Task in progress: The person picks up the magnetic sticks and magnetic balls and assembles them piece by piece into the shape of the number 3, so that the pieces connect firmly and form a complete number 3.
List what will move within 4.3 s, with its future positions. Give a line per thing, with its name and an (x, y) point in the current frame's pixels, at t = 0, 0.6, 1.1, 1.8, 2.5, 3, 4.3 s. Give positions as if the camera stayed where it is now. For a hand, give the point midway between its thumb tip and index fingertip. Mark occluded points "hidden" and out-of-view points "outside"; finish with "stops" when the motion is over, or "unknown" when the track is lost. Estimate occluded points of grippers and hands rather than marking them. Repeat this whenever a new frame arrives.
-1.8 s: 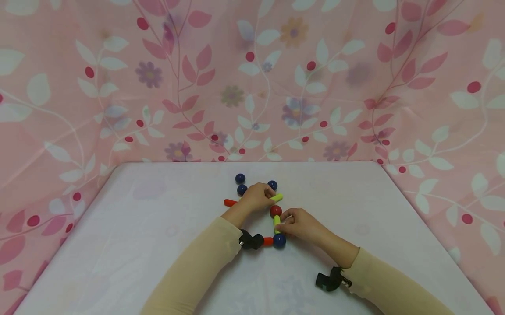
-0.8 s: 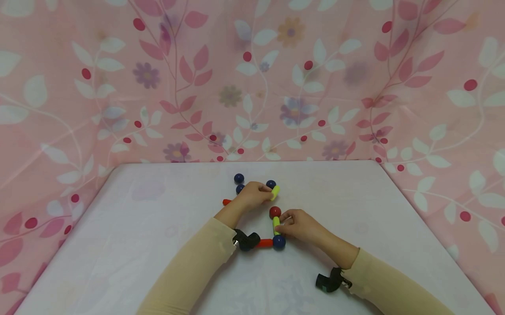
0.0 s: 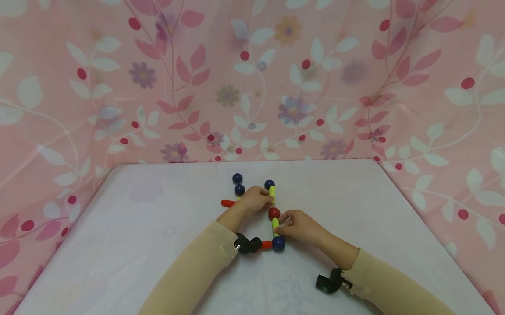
blue magnetic ball: (269, 185) (269, 176) (270, 163) stops
left hand: (271, 198) (270, 195) (271, 199) (271, 199) (270, 199) (270, 198) (237, 174)
right hand: (275, 229) (275, 229) (275, 229) (275, 229) (275, 218) stops

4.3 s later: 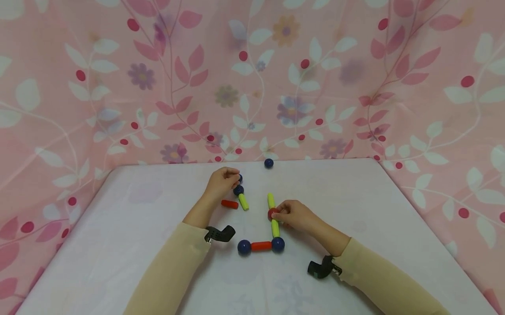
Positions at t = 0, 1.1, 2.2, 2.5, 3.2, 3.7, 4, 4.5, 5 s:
blue magnetic ball: (269, 163) (269, 163) (269, 165) (267, 164) (269, 175) (268, 185) (269, 188) (270, 191) (270, 191)
left hand: (236, 175) (266, 156) (267, 163) (265, 162) (267, 175) (266, 184) (268, 186) (269, 189) (270, 190)

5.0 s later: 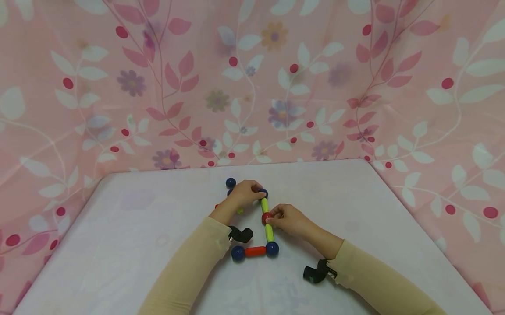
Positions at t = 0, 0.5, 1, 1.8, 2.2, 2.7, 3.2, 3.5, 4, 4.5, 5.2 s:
red magnetic stick: (217, 207) (217, 207) (217, 207) (217, 207) (217, 207) (223, 209) (223, 207) (229, 197) (246, 189) (249, 189) (249, 194)
left hand: (263, 193) (262, 190) (249, 185) (225, 193) (223, 205) (224, 211) (224, 209) (230, 199) (246, 190) (249, 191) (247, 195)

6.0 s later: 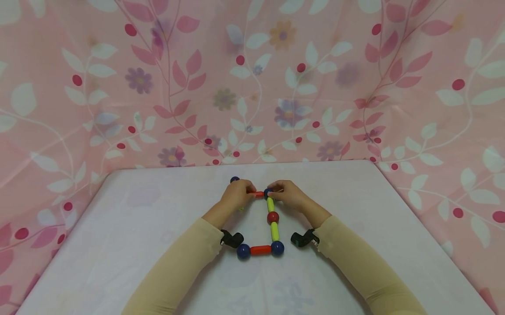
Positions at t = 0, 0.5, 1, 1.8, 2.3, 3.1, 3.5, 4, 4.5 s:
left hand: (254, 195) (249, 190) (234, 187) (235, 191) (235, 192) (240, 189) (241, 192) stops

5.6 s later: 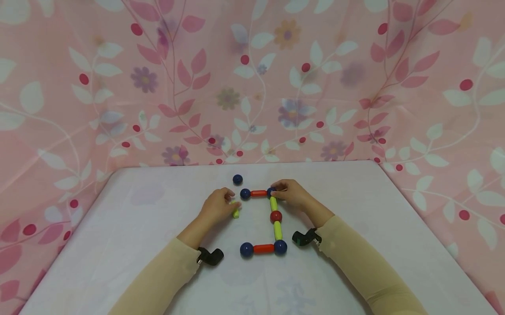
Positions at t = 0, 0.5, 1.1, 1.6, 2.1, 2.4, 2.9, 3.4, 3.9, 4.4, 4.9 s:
yellow magnetic stick: (237, 212) (236, 210) (235, 209) (235, 213) (240, 216) (245, 219) (253, 216) (260, 216) stops
left hand: (235, 201) (235, 209) (233, 213) (233, 216) (238, 220) (244, 222) (252, 219) (260, 217) (264, 216) stops
right hand: (270, 191) (270, 191) (274, 193) (275, 205) (274, 214) stops

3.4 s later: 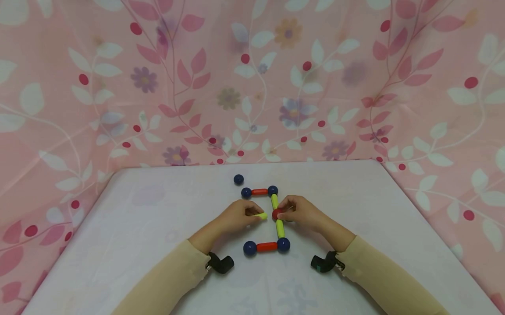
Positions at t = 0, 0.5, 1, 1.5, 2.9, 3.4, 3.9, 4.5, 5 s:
blue magnetic ball: (238, 179) (238, 179) (238, 179) (238, 179) (238, 179) (238, 179) (238, 179) (235, 177) (238, 196)
left hand: (261, 218) (265, 217) (266, 217) (266, 218) (243, 176) (239, 175) (239, 177) (235, 175) (239, 197)

